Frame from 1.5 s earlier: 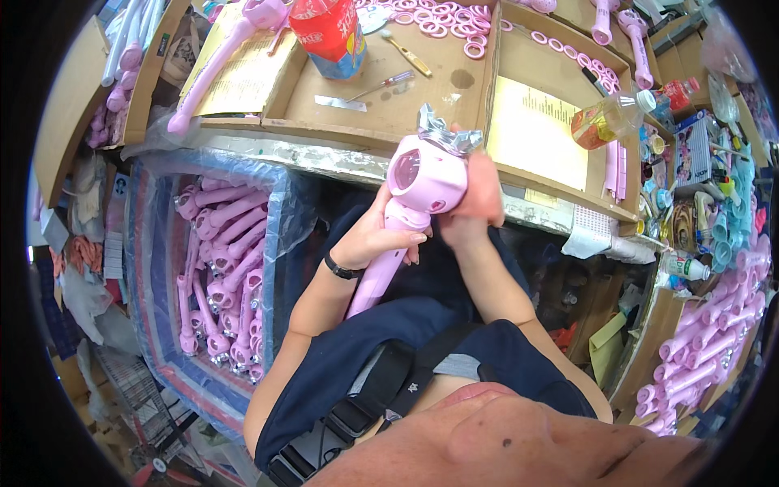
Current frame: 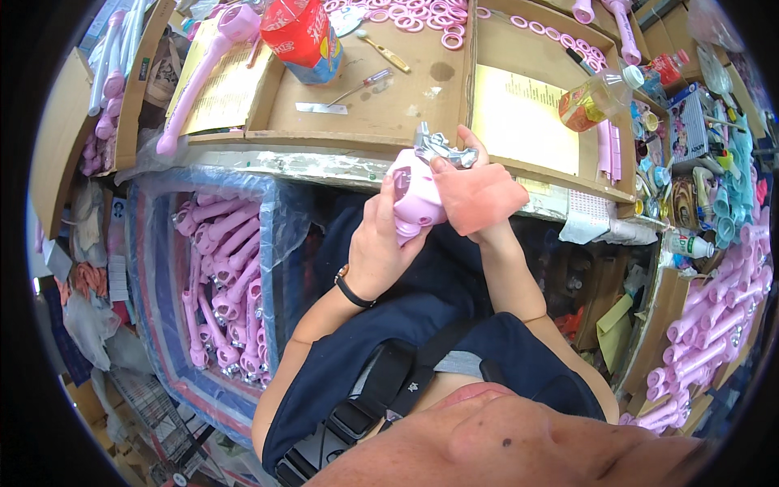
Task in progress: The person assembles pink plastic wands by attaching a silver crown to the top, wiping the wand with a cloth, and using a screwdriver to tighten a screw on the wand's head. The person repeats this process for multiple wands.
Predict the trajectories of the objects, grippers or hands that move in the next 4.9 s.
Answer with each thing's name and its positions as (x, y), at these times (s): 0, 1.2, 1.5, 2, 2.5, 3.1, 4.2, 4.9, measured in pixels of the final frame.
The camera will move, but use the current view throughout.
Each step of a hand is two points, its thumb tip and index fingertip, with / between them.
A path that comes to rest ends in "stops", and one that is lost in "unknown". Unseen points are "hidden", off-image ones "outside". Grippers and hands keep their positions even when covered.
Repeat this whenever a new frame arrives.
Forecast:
pink wand with silver crown: (415, 205) (399, 186) (400, 186) (388, 217) (379, 220) (345, 202) (391, 175) (393, 183)
salmon-colored cloth: (480, 197) (394, 227) (392, 230) (417, 227) (447, 199) (438, 69) (425, 62) (425, 62)
left hand: (425, 231)/(385, 174) (412, 220)/(394, 182) (418, 220)/(392, 181) (394, 223)/(391, 172) (335, 192)/(414, 201) (296, 169)/(364, 158) (302, 142)/(350, 108) (356, 135)/(295, 103)
right hand: (428, 171)/(456, 135) (401, 200)/(442, 171) (423, 199)/(442, 157) (418, 203)/(440, 160) (441, 157)/(428, 128) (450, 81)/(468, 56) (420, 267)/(420, 243) (439, 283)/(424, 256)

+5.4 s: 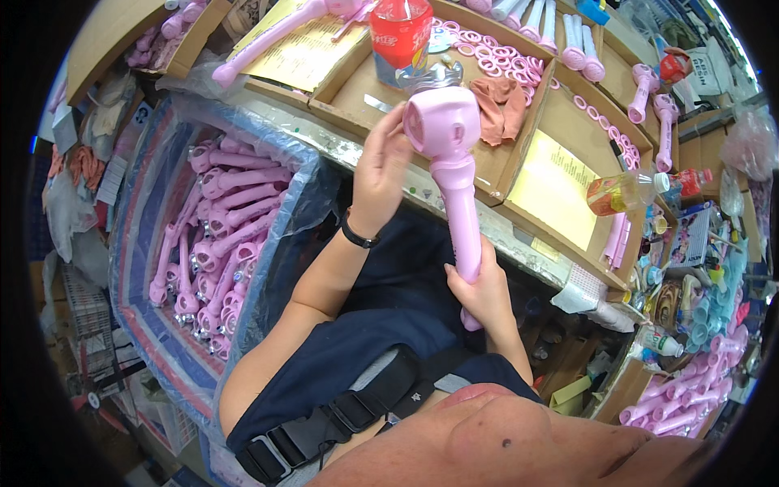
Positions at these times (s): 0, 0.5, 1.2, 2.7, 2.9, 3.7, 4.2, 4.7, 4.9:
pink wand with silver crown: (454, 189) (436, 186) (383, 189) (376, 169) (378, 168) (387, 186) (384, 186) (360, 175) (395, 127)
small clear label sticker: hidden hidden hidden (556, 161) (558, 183) (462, 207) (459, 206) (435, 214) hidden
left hand: (407, 140)/(388, 102) (398, 141)/(398, 109) (311, 161)/(389, 142) (305, 150)/(330, 133) (305, 150)/(330, 133) (327, 183)/(349, 151) (327, 183)/(349, 149) (291, 169)/(336, 119) (336, 131)/(389, 92)
right hand: (452, 267)/(473, 230) (433, 270)/(461, 230) (547, 153)/(565, 146) (562, 163)/(563, 165) (552, 190)/(567, 185) (484, 202)/(491, 204) (478, 201)/(487, 202) (490, 229)/(525, 188) (443, 241)/(462, 207)

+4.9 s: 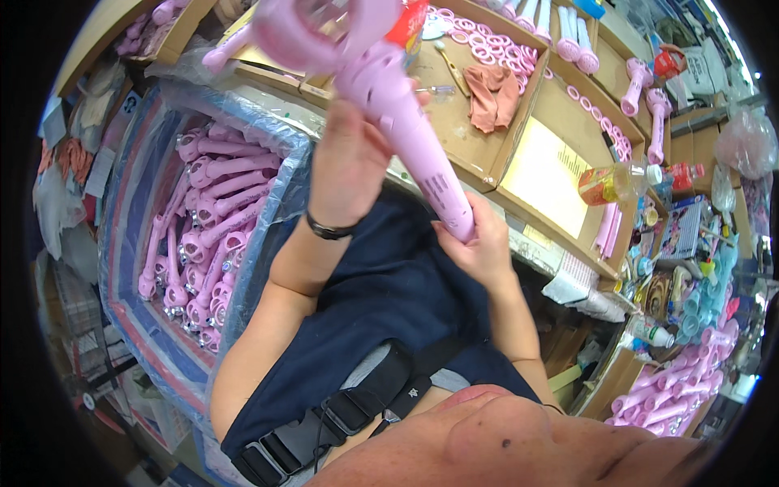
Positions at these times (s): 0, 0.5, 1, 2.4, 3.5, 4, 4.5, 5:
pink wand with silver crown: (389, 110) (401, 126) (431, 114) (577, 108) (602, 57) stops
pink wand with silver crown: hidden hidden hidden hidden (271, 252) (268, 224) (250, 240) (244, 261)
left hand: (331, 111)/(384, 74) (424, 156)/(473, 186) (388, 146)/(432, 139) (430, 206)/(438, 195) (242, 235)/(250, 240) (275, 236)/(271, 232) (244, 230)/(262, 243) (270, 195)/(292, 205)
right hand: (436, 227)/(456, 193) (405, 285)/(392, 251) (471, 219)/(424, 219) (567, 187)/(533, 164) (591, 82)/(597, 83) (520, 109)/(523, 101) (482, 112)/(496, 109) (488, 112)/(497, 110)

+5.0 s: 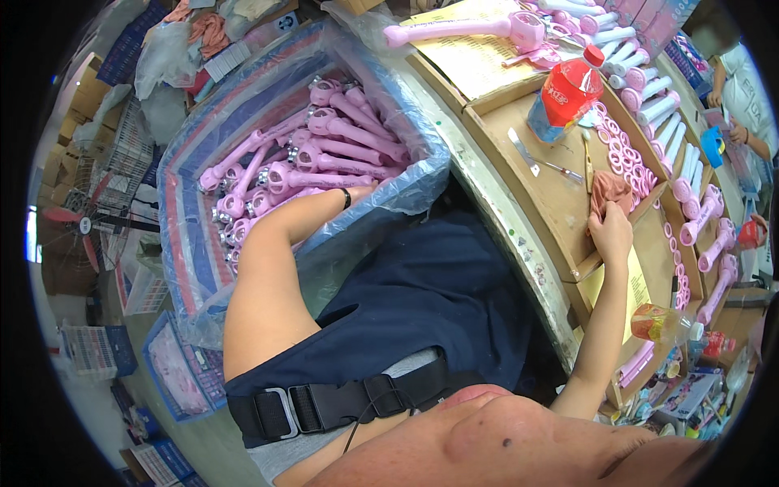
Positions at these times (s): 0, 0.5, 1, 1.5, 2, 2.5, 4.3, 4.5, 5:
pink wand with silver crown: (317, 218) (302, 232) (300, 236) (325, 207) (449, 139) (571, 241) (609, 274) (614, 240) (540, 203)
salmon-colored cloth: (611, 194) (610, 193) (610, 192) (612, 193) (645, 206) (597, 185) (587, 261) (515, 264) (479, 302)
left hand: (372, 177)/(386, 198) (328, 197)/(340, 224) (305, 251)/(300, 244) (279, 246)/(289, 235) (398, 281)/(416, 233) (515, 310)/(526, 287) (503, 278)/(514, 300) (488, 229)/(515, 239) (535, 191)/(545, 179)
right hand: (597, 213)/(604, 215) (597, 213)/(604, 215) (597, 213)/(604, 215) (600, 211)/(606, 215) (687, 210)/(685, 202) (590, 191)/(593, 170) (640, 269)/(629, 236) (541, 255)/(561, 237) (486, 290)/(489, 254)

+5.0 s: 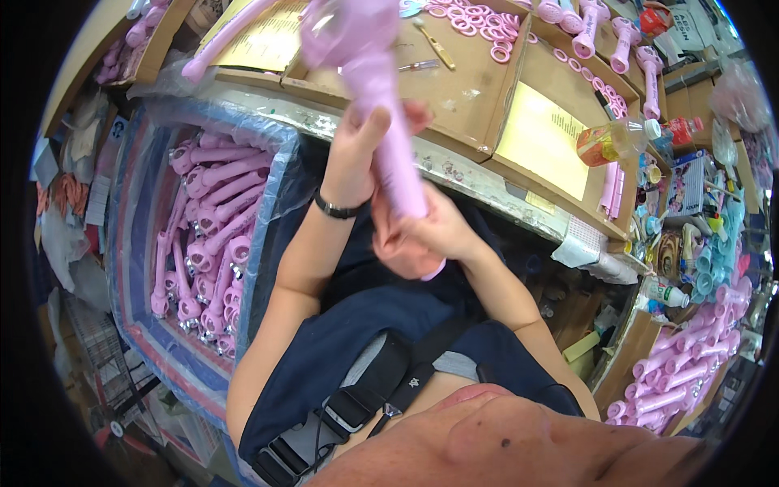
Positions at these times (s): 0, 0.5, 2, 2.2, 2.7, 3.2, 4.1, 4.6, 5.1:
pink wand with silver crown: (382, 116) (355, 146) (436, 162) (449, 165) (444, 134) (435, 138) stops
salmon-colored cloth: (402, 243) (386, 258) (481, 128) stops
left hand: (372, 108)/(385, 88) (352, 93)/(351, 93) (436, 177)/(443, 175) (446, 236)/(451, 207) (412, 172)/(449, 171) (409, 186)/(449, 185) (405, 183)/(449, 183) (448, 225)/(449, 197) (439, 200)/(449, 173)
right hand: (399, 228)/(385, 192) (401, 265)/(404, 210) (504, 202)/(511, 194) (564, 251)/(569, 246) (579, 257)/(585, 250) (586, 251)/(591, 249) (436, 234)/(430, 220) (428, 250)/(449, 213) (437, 270)/(462, 221)

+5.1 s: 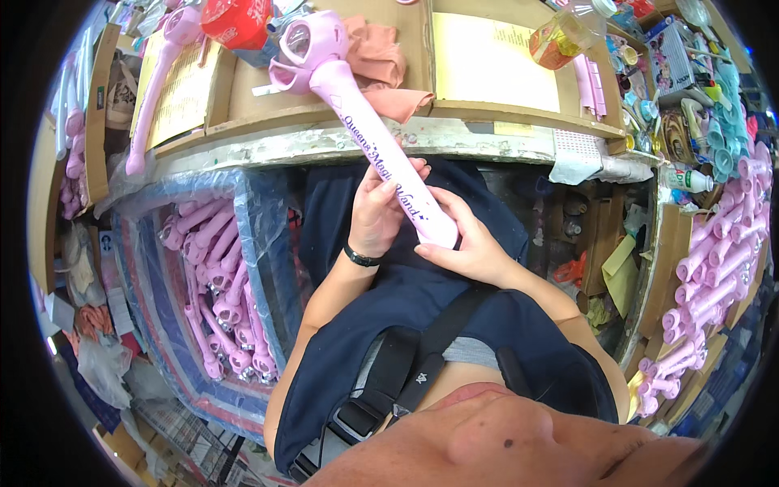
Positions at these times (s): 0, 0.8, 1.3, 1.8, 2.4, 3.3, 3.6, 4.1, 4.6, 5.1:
pink wand with silver crown: (359, 122) (768, 245) (750, 263) hidden hidden hidden hidden hidden hidden hidden
pink wand with silver crown: hidden hidden hidden hidden (286, 302) (200, 263) (153, 260) (375, 107) (415, 101) (444, 153)
salmon-colored cloth: (382, 71) (382, 71) (382, 71) (382, 71) (382, 71) (382, 71) (401, 38) (353, 19) (396, 86) (452, 143)
left hand: (391, 181)/(396, 145) (467, 249)/(482, 236) (442, 232)/(448, 217) (414, 244)/(417, 224) (275, 302)/(282, 308) (189, 256)/(192, 252) (250, 300)/(227, 289) (403, 207)/(395, 171) (420, 217)/(383, 168) (413, 273)/(453, 228)
right hand: (420, 251)/(428, 189) (740, 232)/(735, 232) (747, 245)/(739, 248) (741, 221)/(750, 229) (603, 126)/(600, 109) (422, 138)/(408, 125) (429, 11)/(423, 9) (323, 14)/(312, 16) (394, 61)/(394, 50) (484, 78)/(433, 58)

